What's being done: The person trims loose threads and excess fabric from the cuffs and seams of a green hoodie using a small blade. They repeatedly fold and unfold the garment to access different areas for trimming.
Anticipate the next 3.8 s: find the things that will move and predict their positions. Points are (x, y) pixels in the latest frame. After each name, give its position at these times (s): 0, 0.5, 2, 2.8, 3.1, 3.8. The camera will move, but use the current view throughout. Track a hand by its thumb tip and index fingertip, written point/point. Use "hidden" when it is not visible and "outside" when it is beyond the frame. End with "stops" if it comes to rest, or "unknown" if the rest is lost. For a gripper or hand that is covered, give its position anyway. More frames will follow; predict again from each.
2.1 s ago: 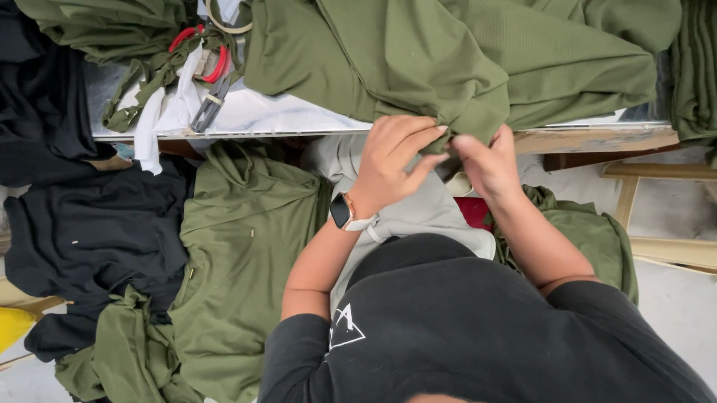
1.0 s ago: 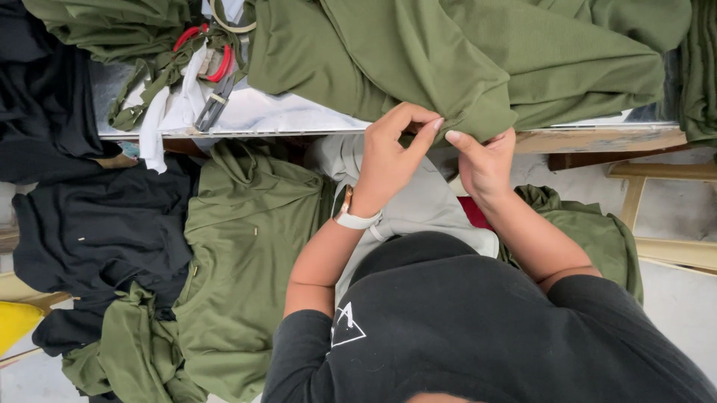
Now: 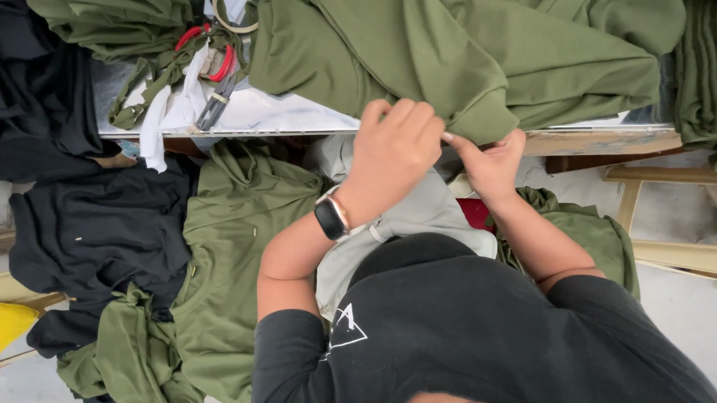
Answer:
gray thread snips: (215, 106) (215, 106) (405, 130) (411, 125) (401, 103) (219, 107)
left hand: (431, 122)/(431, 131) (440, 126)/(440, 128) (413, 137)/(403, 116) (415, 132)/(406, 116) (396, 105)/(386, 95) (303, 89)/(282, 69)
right hand: (446, 135)/(459, 121) (440, 134)/(449, 117) (441, 134)/(442, 114) (443, 134)/(446, 114) (439, 129)/(439, 107) (453, 123)/(434, 103)

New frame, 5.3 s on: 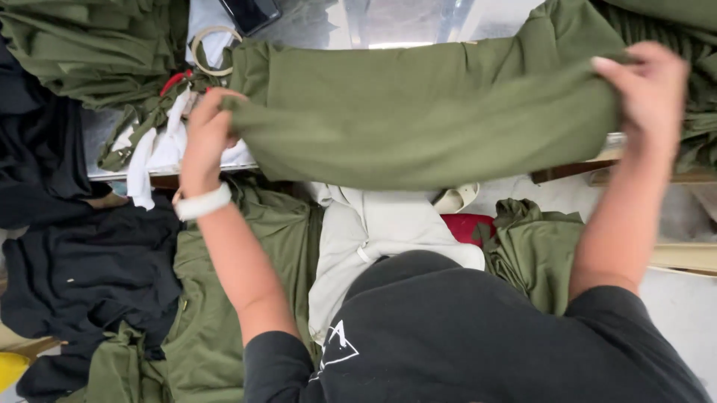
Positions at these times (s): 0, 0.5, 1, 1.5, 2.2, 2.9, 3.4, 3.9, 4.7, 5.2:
green hoodie: (426, 112) (421, 105) (417, 102) (417, 103) (407, 103) (409, 105) (405, 104) (406, 101) (410, 110) (404, 105)
left hand: (227, 128)/(242, 108) (237, 108)/(226, 102) (218, 104)/(225, 102) (261, 118)/(231, 100) (249, 103)/(239, 98) (254, 110)/(249, 113) (256, 106)/(253, 104) (229, 94)/(227, 94) (251, 101)/(250, 96) (240, 101)/(232, 95)
right hand: (604, 63)/(628, 63) (600, 73)/(613, 64) (598, 60)/(609, 54) (589, 66)/(603, 44) (562, 64)/(566, 46) (535, 76)/(549, 73) (484, 77)/(485, 74) (409, 136)/(411, 90) (561, 52)/(574, 57) (580, 41)/(584, 52)

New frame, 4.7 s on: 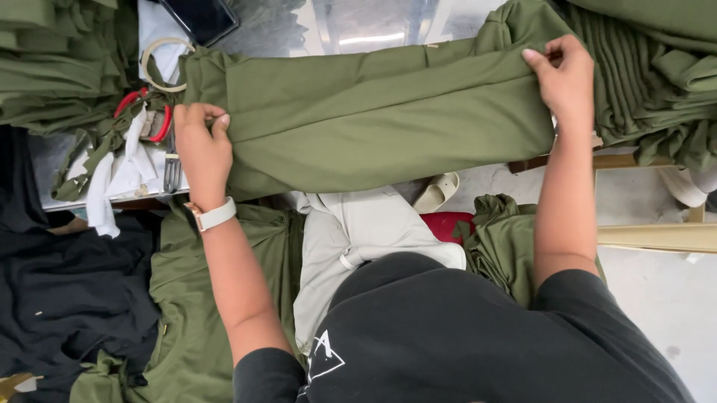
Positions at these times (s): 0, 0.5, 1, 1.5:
left hand: (218, 119)/(216, 114) (207, 121)/(197, 115) (292, 87)/(292, 84) (473, 48)/(469, 52)
right hand: (535, 48)/(547, 51) (553, 35)/(558, 46) (534, 59)/(541, 67) (472, 97)/(473, 77)

